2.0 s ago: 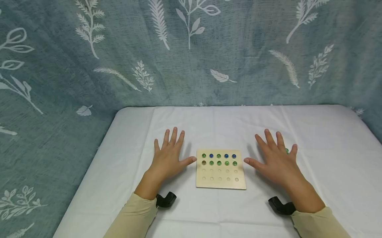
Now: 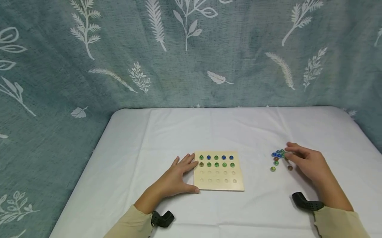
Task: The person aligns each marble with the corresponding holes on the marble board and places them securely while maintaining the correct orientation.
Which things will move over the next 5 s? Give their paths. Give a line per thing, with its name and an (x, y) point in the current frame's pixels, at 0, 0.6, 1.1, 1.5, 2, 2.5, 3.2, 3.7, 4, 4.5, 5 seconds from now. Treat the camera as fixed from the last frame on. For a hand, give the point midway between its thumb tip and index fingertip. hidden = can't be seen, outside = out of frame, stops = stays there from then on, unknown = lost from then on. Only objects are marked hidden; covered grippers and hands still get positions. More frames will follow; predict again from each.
amber glass marble: hidden (286, 158) (287, 159) (287, 158) (264, 151) (237, 168) (233, 172) stops
right hand: (285, 148) (285, 157) (285, 157) (285, 155) (264, 150) (238, 166) (235, 171) (235, 171) (240, 164) (276, 146) (284, 149)

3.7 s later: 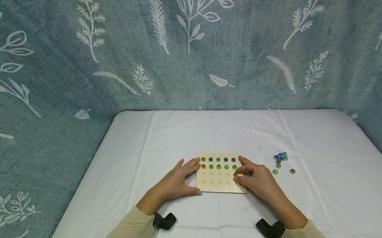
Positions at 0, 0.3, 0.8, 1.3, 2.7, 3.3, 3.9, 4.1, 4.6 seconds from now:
green glass marble: (285, 158) (285, 158) (285, 158) (285, 158) (285, 158) (285, 158) (280, 153) (265, 154) (231, 169)
right hand: (237, 173) (242, 166) (278, 148) (286, 151) (285, 155) (286, 156) (281, 150) (266, 153) (233, 168)

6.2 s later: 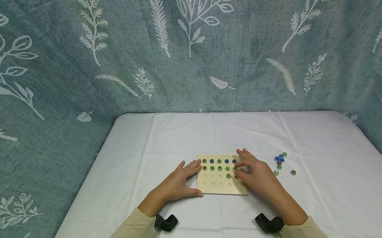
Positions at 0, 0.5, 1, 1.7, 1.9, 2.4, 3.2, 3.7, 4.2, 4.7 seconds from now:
blue glass marble: (282, 159) (282, 159) (282, 159) (281, 159) (281, 159) (282, 159) (281, 157) (258, 156) (226, 168) (220, 174)
right hand: (238, 168) (266, 149) (284, 148) (281, 157) (281, 157) (281, 158) (282, 154) (259, 154) (228, 167) (223, 174)

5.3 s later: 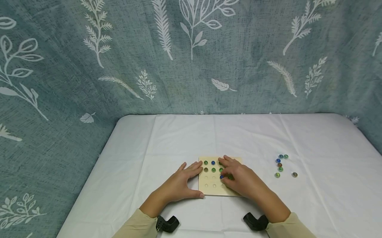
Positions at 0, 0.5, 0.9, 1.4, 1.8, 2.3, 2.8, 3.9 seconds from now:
right hand: (224, 177) (225, 175) (238, 164) (266, 148) (287, 143) (287, 149) (284, 152) (284, 153)

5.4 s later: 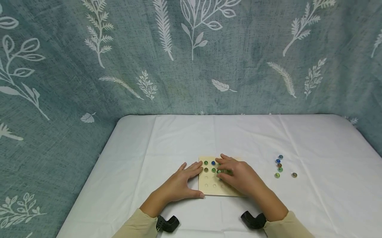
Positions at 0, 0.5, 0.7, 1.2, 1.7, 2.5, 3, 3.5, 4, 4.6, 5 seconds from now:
right hand: (220, 170) (216, 175) (216, 175) (216, 175) (220, 173) (267, 164) (280, 169) (277, 173) stops

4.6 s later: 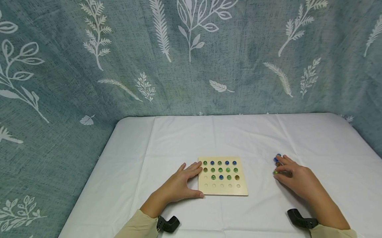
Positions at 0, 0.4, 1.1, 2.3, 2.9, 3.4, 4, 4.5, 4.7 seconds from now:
yellow-green glass marble: (275, 173) (275, 172) (268, 169) (206, 175) stops
right hand: (276, 172) (276, 171) (267, 167) (210, 175) (209, 176) (210, 177) (220, 173) (249, 163) (267, 160)

